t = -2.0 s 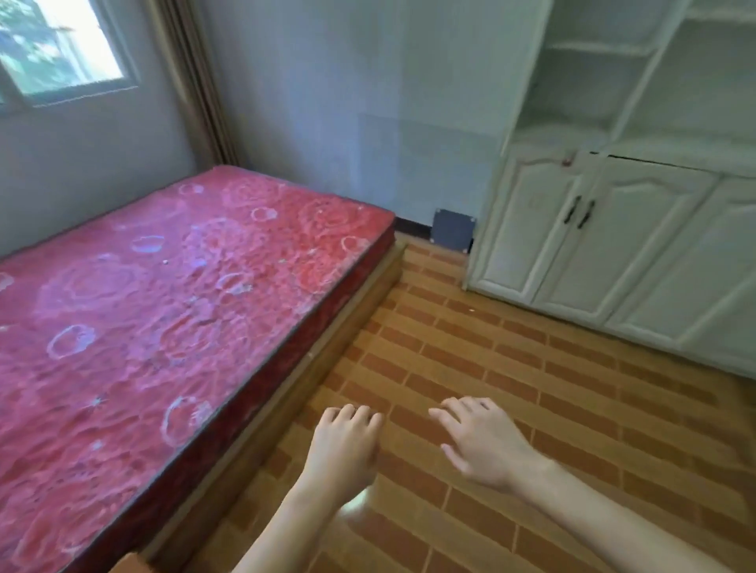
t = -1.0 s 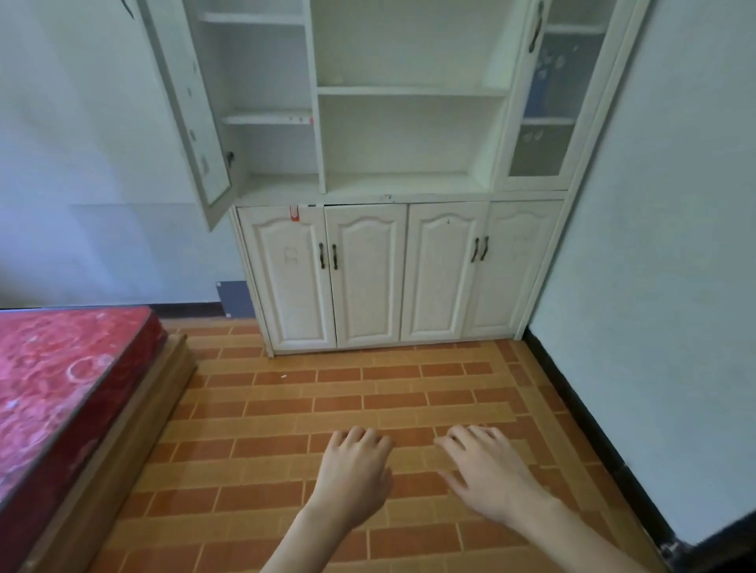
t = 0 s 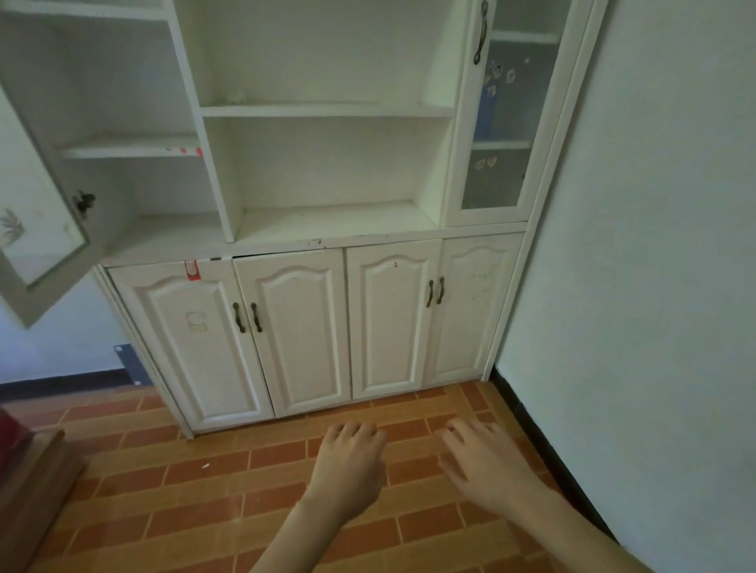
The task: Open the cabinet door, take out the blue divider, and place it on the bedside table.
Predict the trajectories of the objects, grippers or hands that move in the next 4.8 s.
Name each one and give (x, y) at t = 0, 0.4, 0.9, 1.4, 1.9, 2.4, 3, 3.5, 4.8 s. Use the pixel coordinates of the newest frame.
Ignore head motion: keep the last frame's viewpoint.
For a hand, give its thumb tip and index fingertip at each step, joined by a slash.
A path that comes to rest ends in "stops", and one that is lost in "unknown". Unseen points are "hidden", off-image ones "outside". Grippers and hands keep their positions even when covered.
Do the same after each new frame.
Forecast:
white-framed glass cabinet door with small cartoon stickers: (515, 77) (515, 77) (515, 77) (515, 77) (515, 77) (515, 77) (525, 29) stops
left hand: (383, 453)/(388, 431) (416, 345)/(419, 325) (418, 240)/(423, 225) (434, 169)/(439, 159) (453, 98)/(455, 85) (459, 83)/(462, 63) (446, 105)/(450, 79) (450, 112)/(445, 101) (449, 112)/(448, 103)
right hand: (436, 457)/(430, 430) (457, 348)/(447, 333) (452, 242)/(449, 244) (473, 151)/(471, 141) (488, 76)/(487, 67) (478, 36)/(485, 28) (478, 36)/(482, 35) (478, 36)/(481, 35) (484, 33)/(489, 31)

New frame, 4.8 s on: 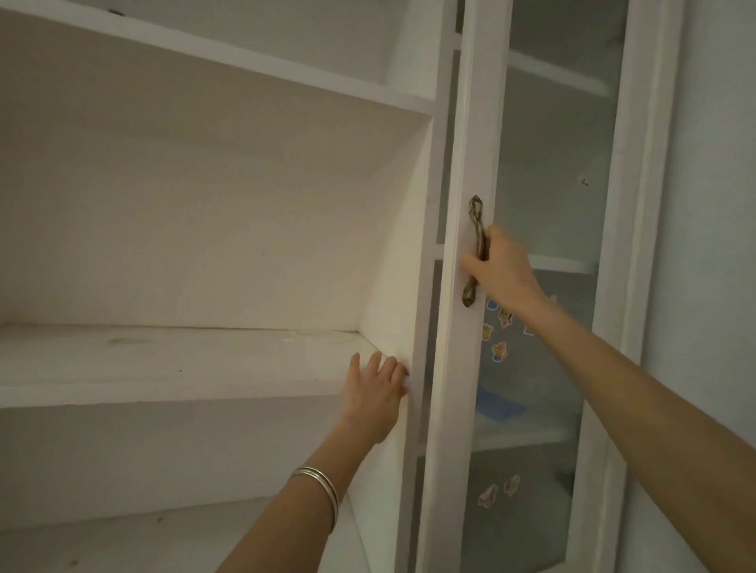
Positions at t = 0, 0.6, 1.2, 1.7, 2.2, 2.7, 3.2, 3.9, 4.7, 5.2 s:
white-framed glass cabinet door with small cartoon stickers: (546, 254) (620, 257) (676, 268) outside outside (705, 317) stops
left hand: (402, 383)/(400, 360) (404, 405)/(403, 367) (403, 418)/(406, 370) (410, 415)/(422, 358) (421, 407)/(427, 354) (446, 394)/(446, 349) (465, 422)/(450, 405) (463, 388)/(455, 368) (484, 352)/(472, 356) (482, 351)/(481, 368)
right hand: (465, 252)/(475, 249) (649, 259)/(657, 256) outside/(749, 243) outside outside outside (564, 416)/(557, 380) (514, 391)/(505, 379) (526, 422)/(517, 419) (527, 425)/(524, 422)

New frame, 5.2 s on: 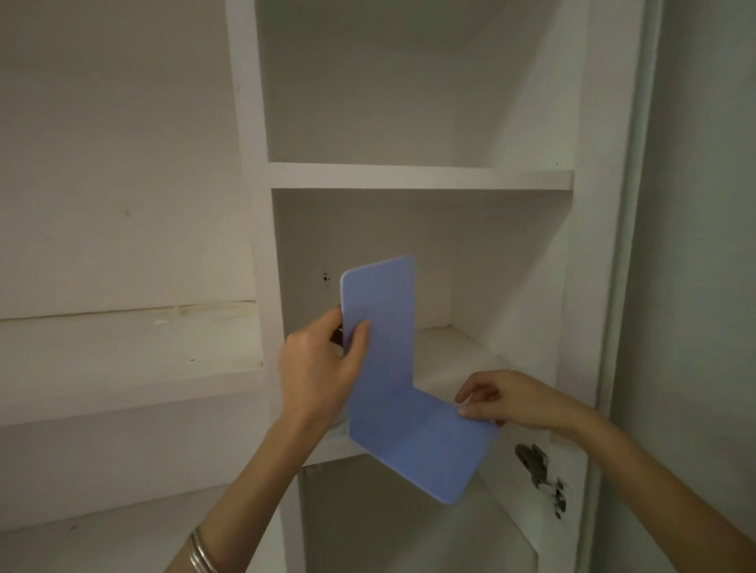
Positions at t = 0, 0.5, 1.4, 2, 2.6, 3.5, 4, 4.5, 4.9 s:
blue L-shaped divider: (396, 390) (351, 472) hidden hidden hidden hidden hidden hidden hidden
left hand: (363, 320)/(350, 348) (296, 429)/(282, 422) unknown
right hand: (454, 410)/(454, 403) (448, 463)/(452, 461) unknown

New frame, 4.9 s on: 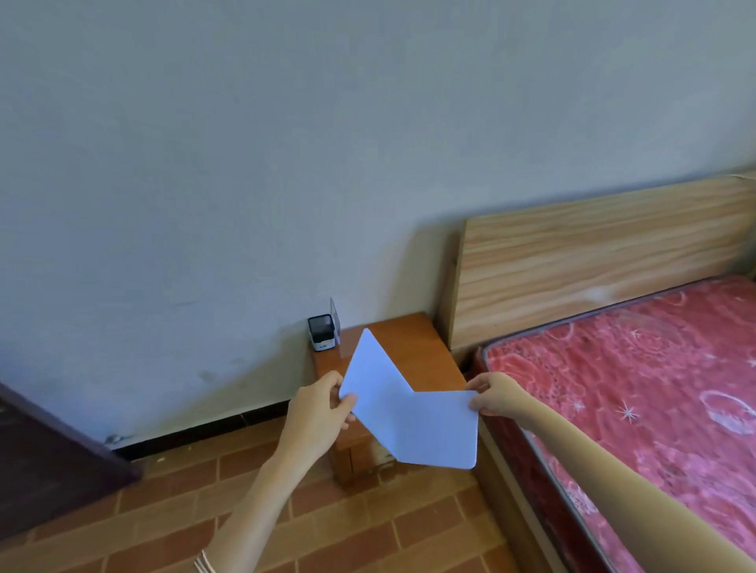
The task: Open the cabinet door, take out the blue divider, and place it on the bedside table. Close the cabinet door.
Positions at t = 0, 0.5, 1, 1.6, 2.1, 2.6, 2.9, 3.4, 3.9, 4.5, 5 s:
blue L-shaped divider: (402, 409) (381, 322) (376, 306) (364, 333) (359, 334) (358, 334) (350, 329) (348, 327) (349, 316) (349, 316) hidden
left hand: (351, 392)/(350, 397) (349, 317)/(345, 319) (362, 302)/(356, 303) (361, 335)/(353, 334) (356, 341)/(345, 333) (354, 335)/(336, 314) (343, 329)/(334, 310) (343, 331)/(335, 312) (344, 319)/(333, 300) (399, 247)/(395, 226) (497, 258)/(510, 244)
right hand: (473, 405)/(469, 393) (433, 324)/(434, 317) (412, 304)/(407, 298) (388, 330)/(385, 323) (381, 343)/(376, 331) (381, 356)/(380, 342) (373, 347)/(371, 335) (370, 347)/(369, 333) (374, 328)/(373, 310) (438, 240)/(437, 218) (538, 278)/(553, 259)

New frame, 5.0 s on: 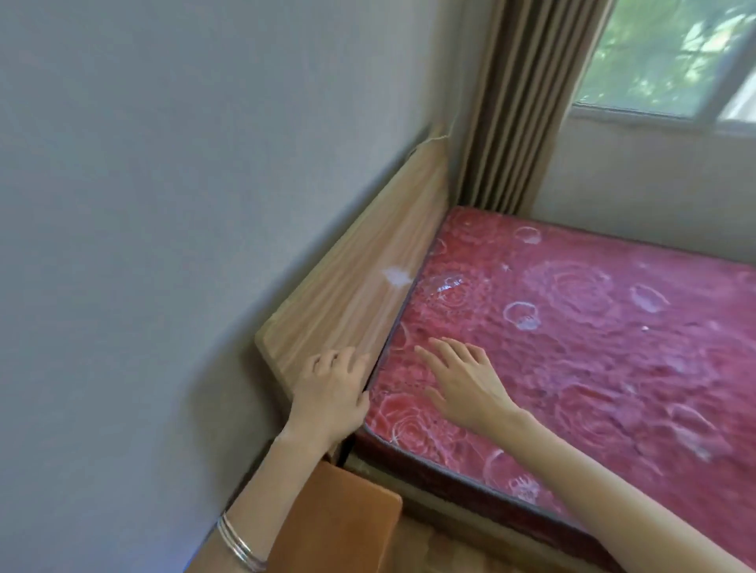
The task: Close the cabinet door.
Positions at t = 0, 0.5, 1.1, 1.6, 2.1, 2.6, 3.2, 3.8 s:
left hand: (362, 401)/(362, 365) outside unknown
right hand: (426, 393)/(420, 352) outside unknown

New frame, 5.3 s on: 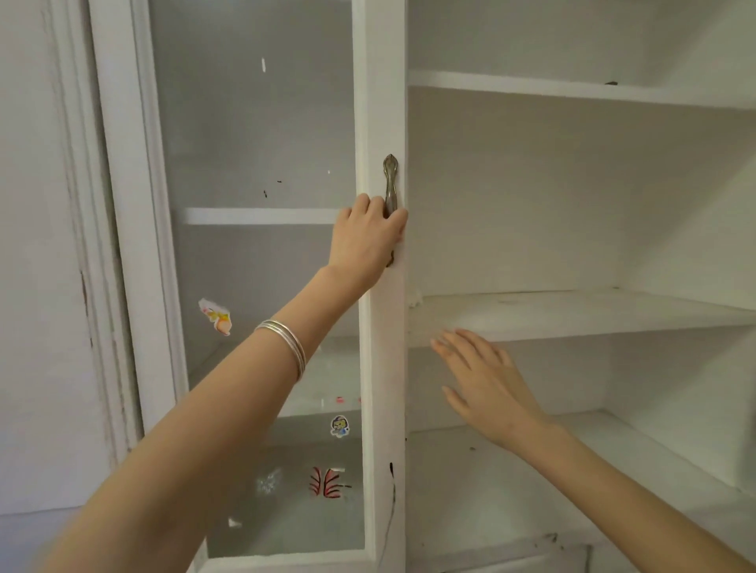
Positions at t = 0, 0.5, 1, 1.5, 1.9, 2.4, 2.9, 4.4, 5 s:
left hand: (380, 240)/(383, 235) (379, 243)/(386, 241) (381, 255)/(402, 231) (658, 447)/(668, 411) outside outside outside outside outside
right hand: (448, 401)/(441, 351) (457, 378)/(450, 334) (501, 382)/(497, 338) outside outside outside outside outside outside

